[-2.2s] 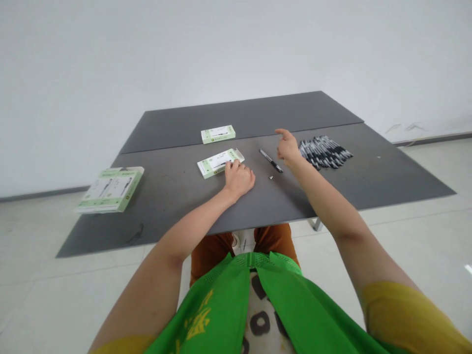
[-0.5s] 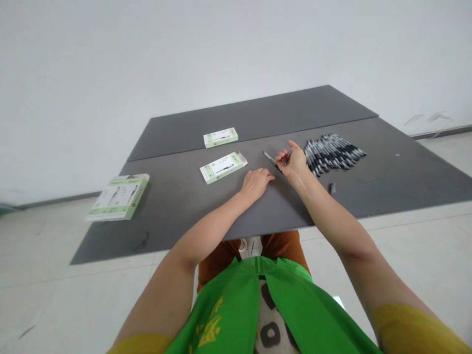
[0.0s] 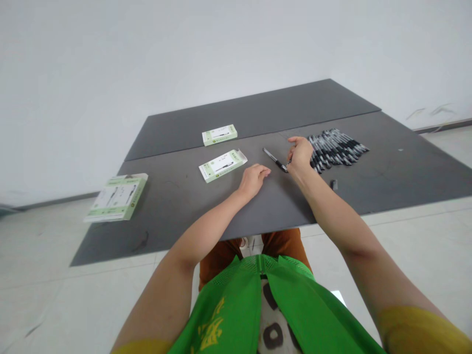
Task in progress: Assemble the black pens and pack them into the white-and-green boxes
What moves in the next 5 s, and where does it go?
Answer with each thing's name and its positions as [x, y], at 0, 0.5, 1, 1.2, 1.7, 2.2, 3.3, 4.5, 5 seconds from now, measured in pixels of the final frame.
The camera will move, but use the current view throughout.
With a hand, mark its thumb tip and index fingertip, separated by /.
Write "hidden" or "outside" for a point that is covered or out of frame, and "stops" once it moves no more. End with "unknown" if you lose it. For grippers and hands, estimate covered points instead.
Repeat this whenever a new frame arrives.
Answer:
black pen being assembled: hidden hidden hidden hidden hidden [285, 162] [280, 159] [305, 143] [299, 143]
small silver pen tip: hidden [266, 177] [260, 169] [260, 171] [259, 164] [275, 170] [238, 116] hidden hidden
left hand: [268, 171]/[271, 173] [264, 171]/[271, 171] [266, 170]/[268, 166] [263, 166]/[268, 165] [260, 158]/[258, 167] [278, 173]/[274, 172] [268, 157]/[269, 153] [222, 114]/[221, 119] [226, 112]/[219, 114]

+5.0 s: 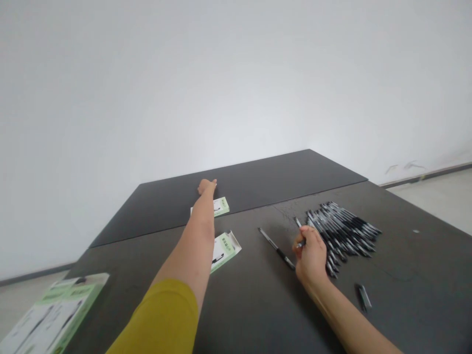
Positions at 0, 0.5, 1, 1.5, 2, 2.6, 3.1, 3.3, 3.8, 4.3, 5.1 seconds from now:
black pen being assembled: [301, 233] [303, 233] [291, 233] [267, 254] [271, 261] [266, 260] [270, 254] [266, 251] [272, 260] [281, 285] [289, 297]
left hand: [218, 182]/[210, 183] [220, 176]/[218, 178] [260, 275]/[254, 255] [254, 259]/[246, 266] [258, 268]/[254, 266] [265, 276]/[249, 248] [255, 269]/[258, 268] [250, 264]/[256, 262] [262, 270]/[263, 276] [270, 290]/[272, 272] [270, 295]/[264, 259]
right hand: [302, 230]/[304, 231] [299, 229]/[301, 233] [298, 224]/[300, 222] [269, 242]/[274, 233] [265, 248]/[268, 236] [263, 251]/[269, 237] [259, 250]/[266, 230] [255, 253]/[261, 228] [281, 250]/[283, 239] [281, 279]/[286, 283] [268, 291]/[273, 290]

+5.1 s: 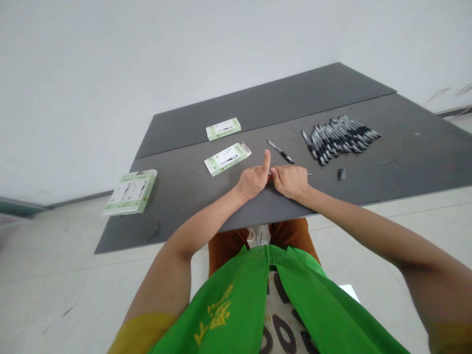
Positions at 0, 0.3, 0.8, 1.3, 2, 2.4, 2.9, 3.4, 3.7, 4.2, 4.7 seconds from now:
black pen being assembled: [286, 174] [280, 174] [281, 170] [283, 170] [279, 183] [276, 190] [271, 206] [278, 205] [280, 207] hidden hidden
left hand: [272, 172]/[270, 151] [276, 174]/[268, 148] [281, 172]/[278, 169] [277, 168]/[273, 182] [272, 174]/[273, 174] [260, 183]/[264, 182] [253, 187]/[242, 175] [263, 184]/[259, 182] [268, 184]/[261, 190] [264, 194]/[261, 199] [265, 199]/[263, 208]
right hand: [271, 170]/[275, 176] [276, 162]/[279, 174] [285, 159]/[284, 164] [279, 163]/[283, 168] [274, 167]/[280, 166] [293, 169]/[296, 159] [349, 166]/[355, 163] [333, 171]/[338, 169] [308, 184]/[305, 183] [273, 199]/[275, 200] [270, 201]/[275, 204]

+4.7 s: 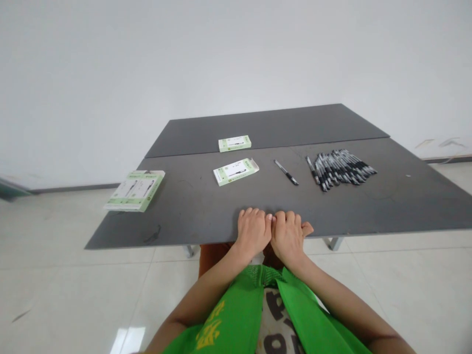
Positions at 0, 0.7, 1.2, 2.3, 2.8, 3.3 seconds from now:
black pen being assembled: hidden [263, 238] [250, 224] hidden hidden hidden
capped black pen: [286, 172] [286, 172] [286, 172] [287, 172] [287, 181] [286, 190]
left hand: [268, 216]/[264, 224] [257, 210]/[262, 232] [244, 201]/[248, 215] [252, 203]/[252, 223] [261, 207]/[253, 212] [275, 182]/[284, 173]
right hand: [272, 219]/[276, 223] [288, 211]/[280, 220] [303, 206]/[295, 214] [286, 169]/[291, 168] unknown

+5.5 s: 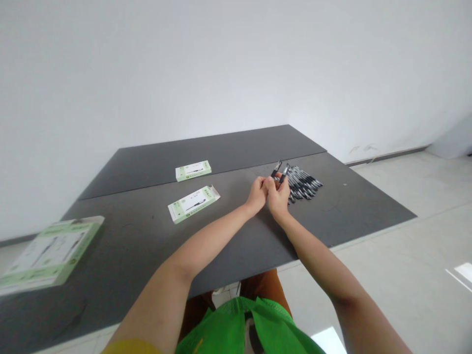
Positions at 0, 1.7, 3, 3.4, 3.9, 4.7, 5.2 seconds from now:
bunch of black pens: [279, 175] [308, 177] [302, 180] [321, 182] [299, 183] [313, 184] [313, 183]
left hand: [268, 178]/[269, 183] [264, 179]/[274, 172] [265, 185]/[271, 177] [277, 192]/[280, 191] [262, 179]/[261, 181] [274, 187]/[281, 187] [265, 187]/[266, 188]
right hand: [271, 177]/[273, 174] [308, 168]/[298, 176] [299, 171]/[292, 176] [327, 171]/[316, 171] [297, 173]/[291, 170] [311, 169]/[303, 182] [310, 169]/[302, 181]

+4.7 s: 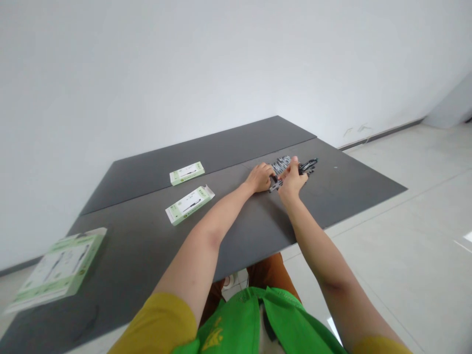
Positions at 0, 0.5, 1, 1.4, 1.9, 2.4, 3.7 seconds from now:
bunch of black pens: [301, 169] [301, 168] [275, 177] [253, 184] [248, 186] [250, 189] [222, 172]
open white-and-green pen box: [190, 205] [190, 205] [190, 205] [190, 205] [190, 205] [190, 205] [202, 200]
left hand: [267, 178]/[274, 177] [259, 179]/[260, 180] [269, 177]/[264, 178] [260, 207]/[262, 189] [249, 206]/[253, 206] [256, 205]/[256, 187] [209, 214]/[193, 193]
right hand: [297, 155]/[292, 169] [295, 156]/[291, 168] [275, 166]/[273, 169] [239, 184]/[248, 179] [231, 188]/[240, 179] [243, 186]/[249, 194] [219, 158]/[218, 166]

